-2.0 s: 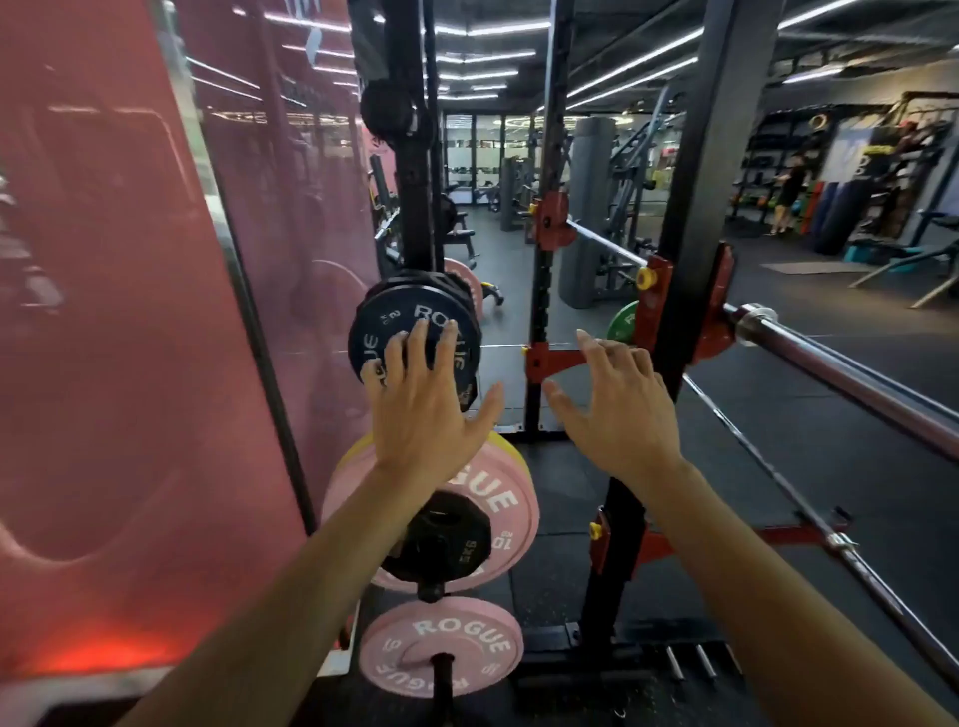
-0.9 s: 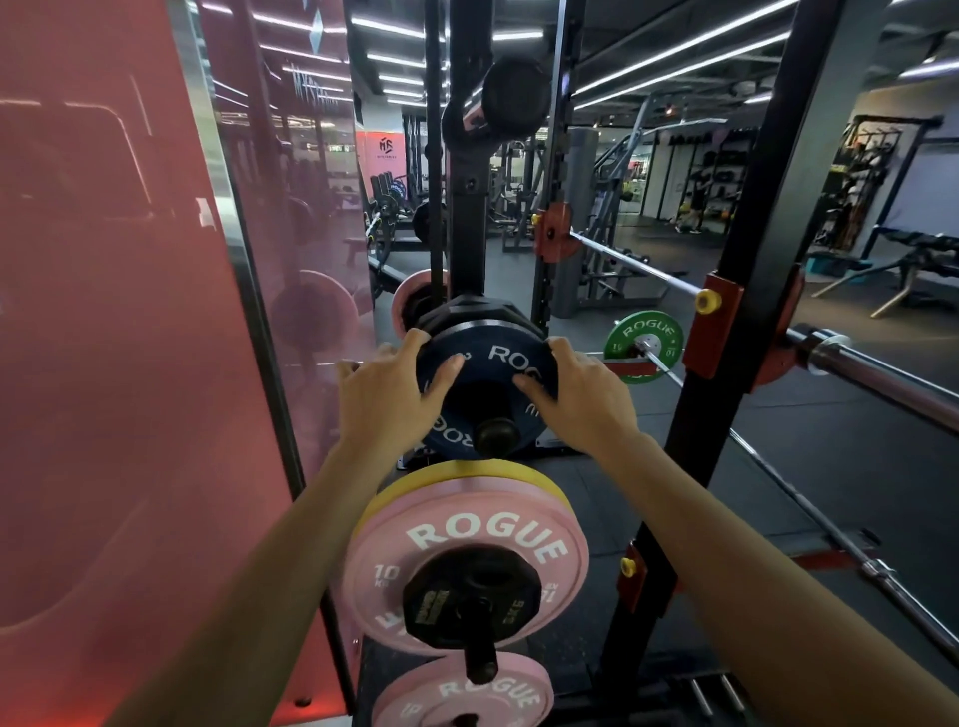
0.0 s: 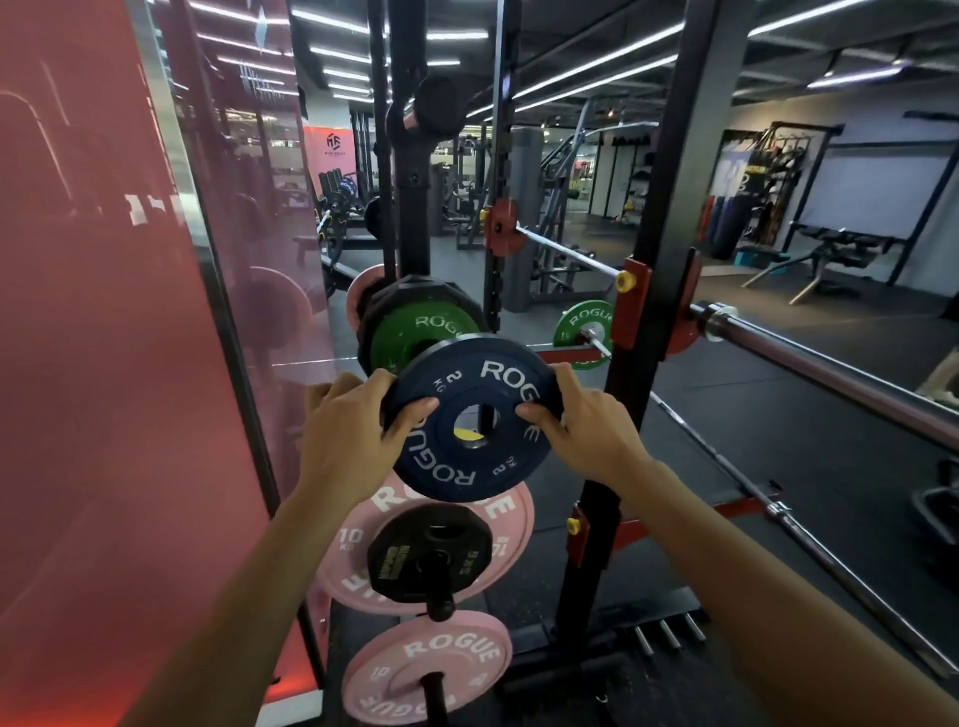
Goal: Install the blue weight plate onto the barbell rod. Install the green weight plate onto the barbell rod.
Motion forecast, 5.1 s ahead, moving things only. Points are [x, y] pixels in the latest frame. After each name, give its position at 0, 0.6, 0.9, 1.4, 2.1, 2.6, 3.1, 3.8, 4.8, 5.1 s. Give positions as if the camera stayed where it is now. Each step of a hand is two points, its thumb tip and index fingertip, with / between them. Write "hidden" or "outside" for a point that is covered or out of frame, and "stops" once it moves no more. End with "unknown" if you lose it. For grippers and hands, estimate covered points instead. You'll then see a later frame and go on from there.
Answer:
blue Rogue weight plate: [474, 420] outside outside outside [920, 426] [812, 367] [730, 327] [717, 328] stops
left hand: [430, 398]/[395, 398] outside/[870, 492] outside outside [954, 420]/[885, 415] [831, 359]/[782, 354] [732, 317]/[696, 311] [780, 330]/[748, 321] outside/[918, 464] outside
right hand: [521, 402]/[549, 382] outside outside outside outside [861, 351]/[867, 331] [761, 312]/[771, 304] [820, 315]/[823, 304] outside/[958, 383] outside/[908, 533]

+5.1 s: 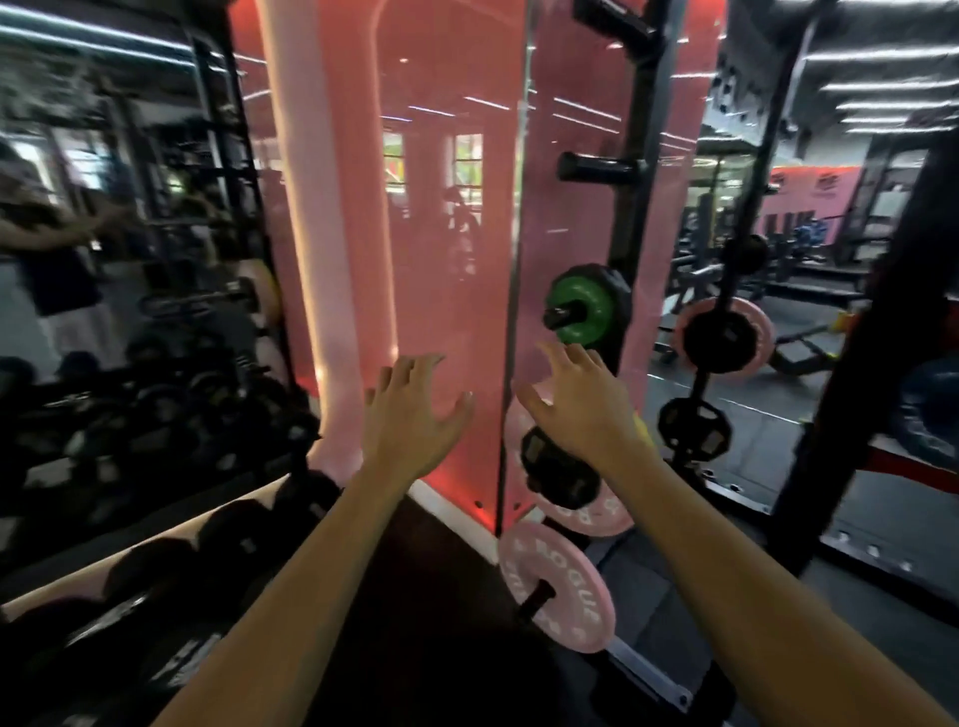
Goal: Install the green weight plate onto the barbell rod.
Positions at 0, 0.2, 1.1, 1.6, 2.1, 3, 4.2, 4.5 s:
small green Rogue weight plate: [578, 310] [578, 310] [578, 310] [578, 310] [580, 310] [562, 319] [871, 573] outside
left hand: [456, 392]/[430, 358] [359, 376]/[336, 345] [468, 314]/[463, 298] [542, 300]/[540, 288] [555, 305]/[552, 293] [534, 308]/[534, 305] [809, 502]/[813, 476] [932, 517]/[913, 487]
right hand: [507, 381]/[532, 344] [410, 359]/[436, 324] [527, 302]/[550, 296] [582, 296]/[608, 296] [583, 295]/[608, 295] [570, 309]/[589, 305] [940, 594]/outside outside

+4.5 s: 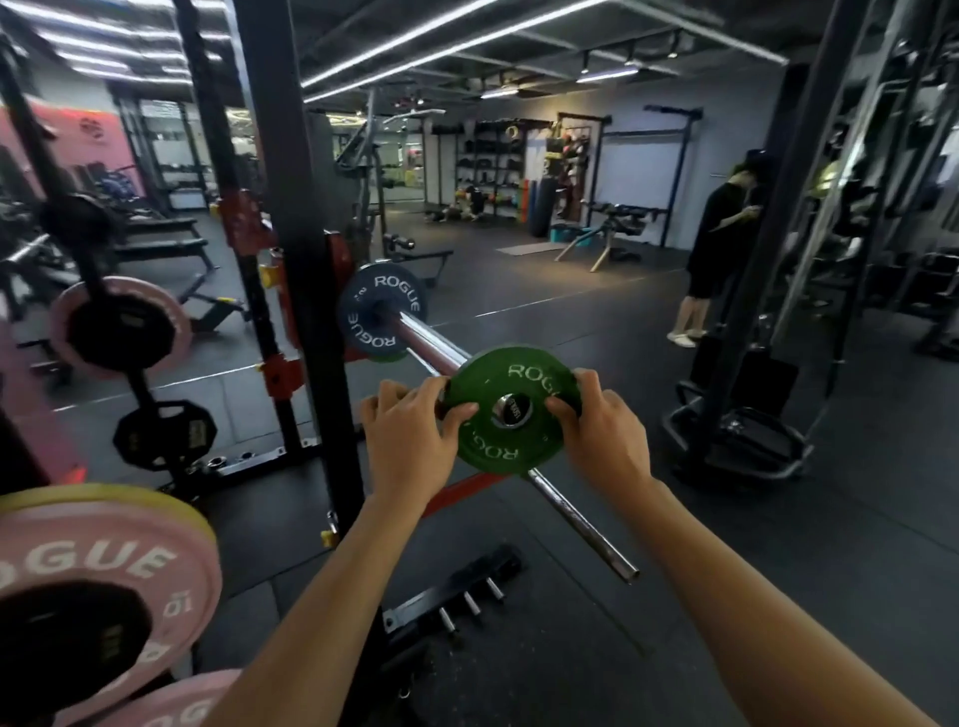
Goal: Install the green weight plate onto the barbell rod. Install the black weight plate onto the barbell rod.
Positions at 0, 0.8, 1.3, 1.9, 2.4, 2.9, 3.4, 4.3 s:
small green Rogue weight plate: [512, 409] [485, 391] [432, 348] [384, 313] stops
left hand: [472, 403]/[446, 390] [470, 389]/[417, 380] [414, 347]/[358, 343] [365, 306]/[315, 304] [373, 313]/[329, 310] [441, 352]/[400, 347] [335, 451]/[247, 446] unknown
right hand: [554, 395]/[575, 378] [519, 378]/[529, 346] [460, 333]/[476, 301] [405, 302]/[418, 277] [423, 303]/[435, 280] [496, 332]/[494, 307] [393, 417]/[382, 365] unknown

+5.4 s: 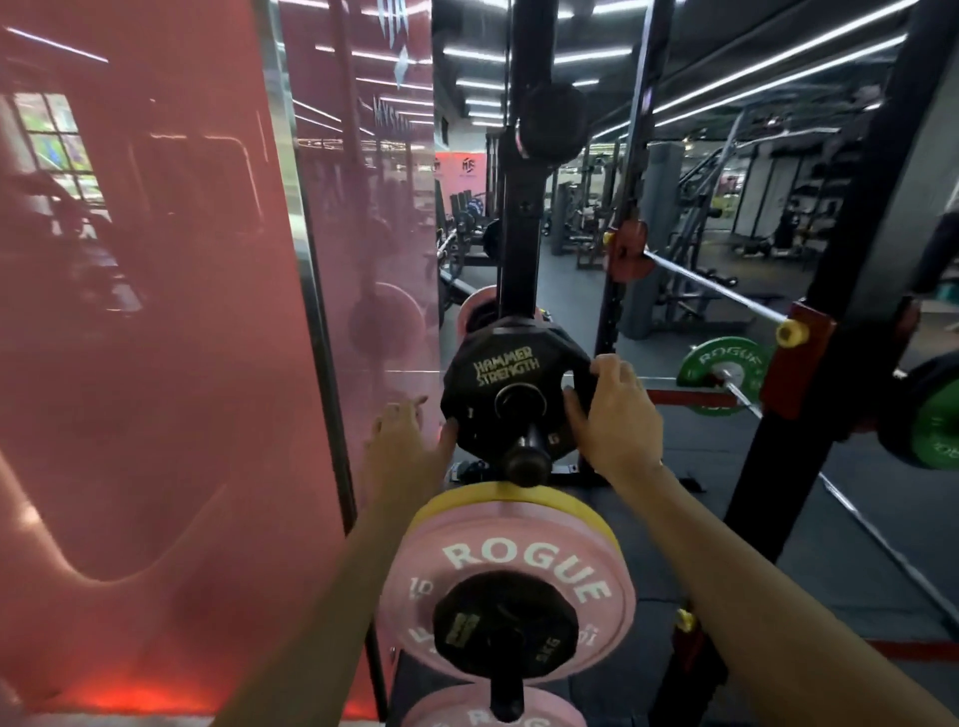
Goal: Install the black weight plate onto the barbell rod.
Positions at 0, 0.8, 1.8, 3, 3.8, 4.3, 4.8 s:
black Hammer Strength 2.5 kg plate: [518, 399] [526, 422] outside outside outside outside outside
left hand: [455, 416]/[426, 403] [468, 428]/[446, 418] outside outside outside outside outside
right hand: [570, 385]/[594, 372] [584, 416]/[608, 401] unknown

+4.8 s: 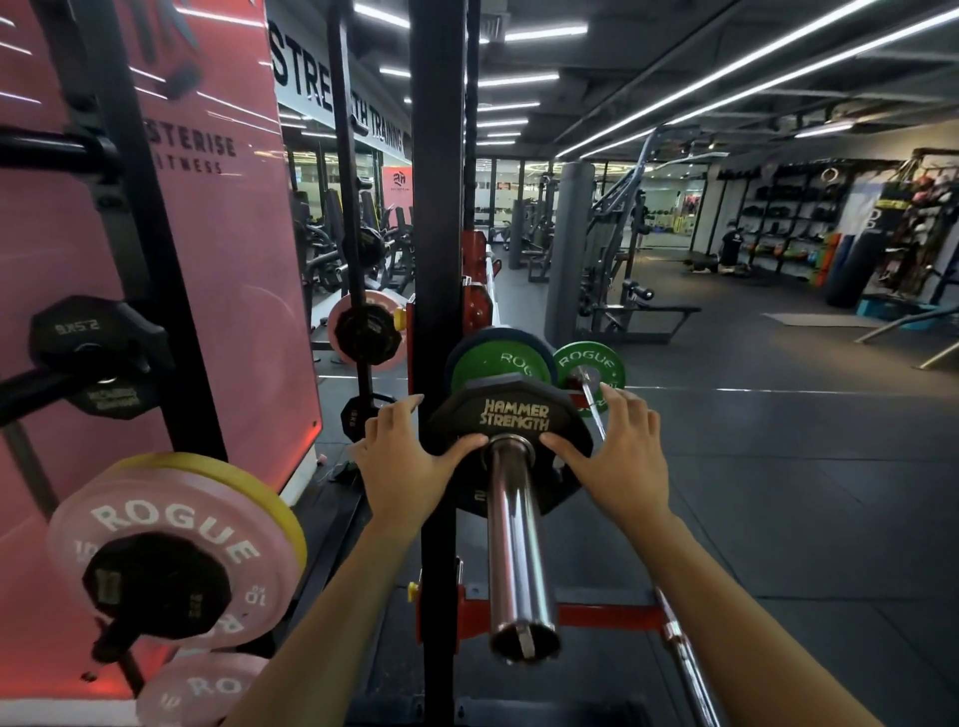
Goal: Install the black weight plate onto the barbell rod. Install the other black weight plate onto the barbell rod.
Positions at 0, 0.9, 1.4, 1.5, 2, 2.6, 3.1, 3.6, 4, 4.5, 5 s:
black Hammer Strength 2.5 kg plate: [511, 447] [504, 390] stops
left hand: [484, 433]/[423, 402] [486, 379]/[437, 358] [479, 447]/[418, 419] [478, 477]/[414, 443] [347, 667]/[297, 573] unknown
right hand: [547, 434]/[606, 385] [533, 381]/[575, 357] [574, 473]/[628, 430] [587, 505]/[643, 457] [404, 676]/[493, 560] outside outside outside/[22, 395] [84, 366]/[121, 341] [135, 343]/[149, 321] [119, 353]/[142, 327]

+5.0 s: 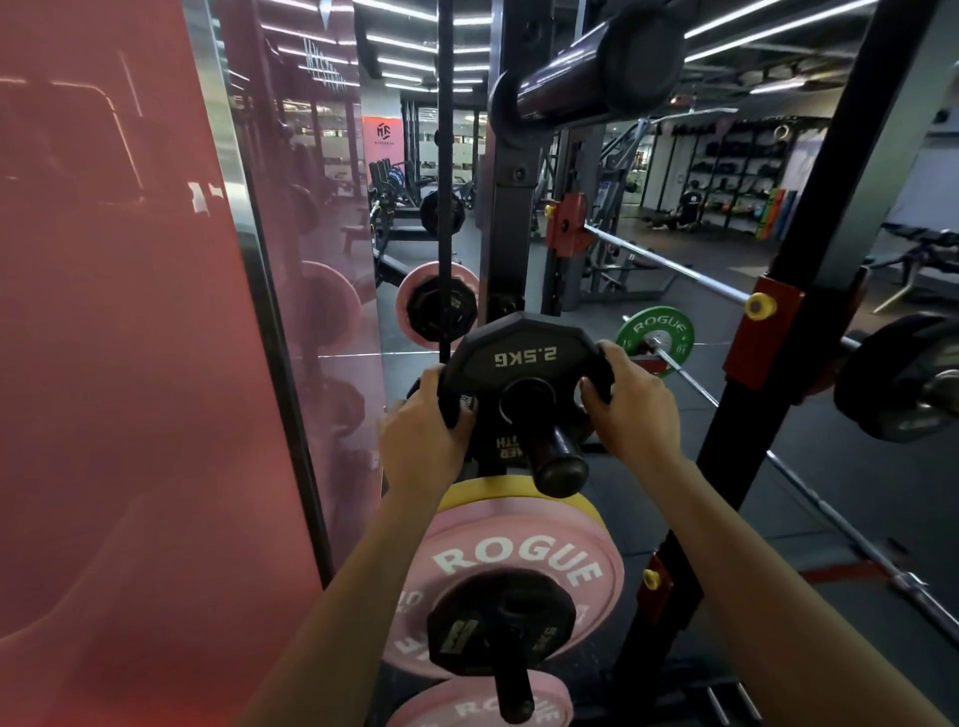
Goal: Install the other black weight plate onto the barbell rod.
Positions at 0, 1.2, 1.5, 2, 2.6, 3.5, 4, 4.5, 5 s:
black Hammer Strength 2.5 kg plate: [526, 396] outside outside outside outside outside outside outside outside
left hand: [468, 395]/[445, 376] outside outside outside outside outside outside outside/[892, 358] outside
right hand: [586, 377]/[600, 341] outside outside outside outside outside outside outside outside

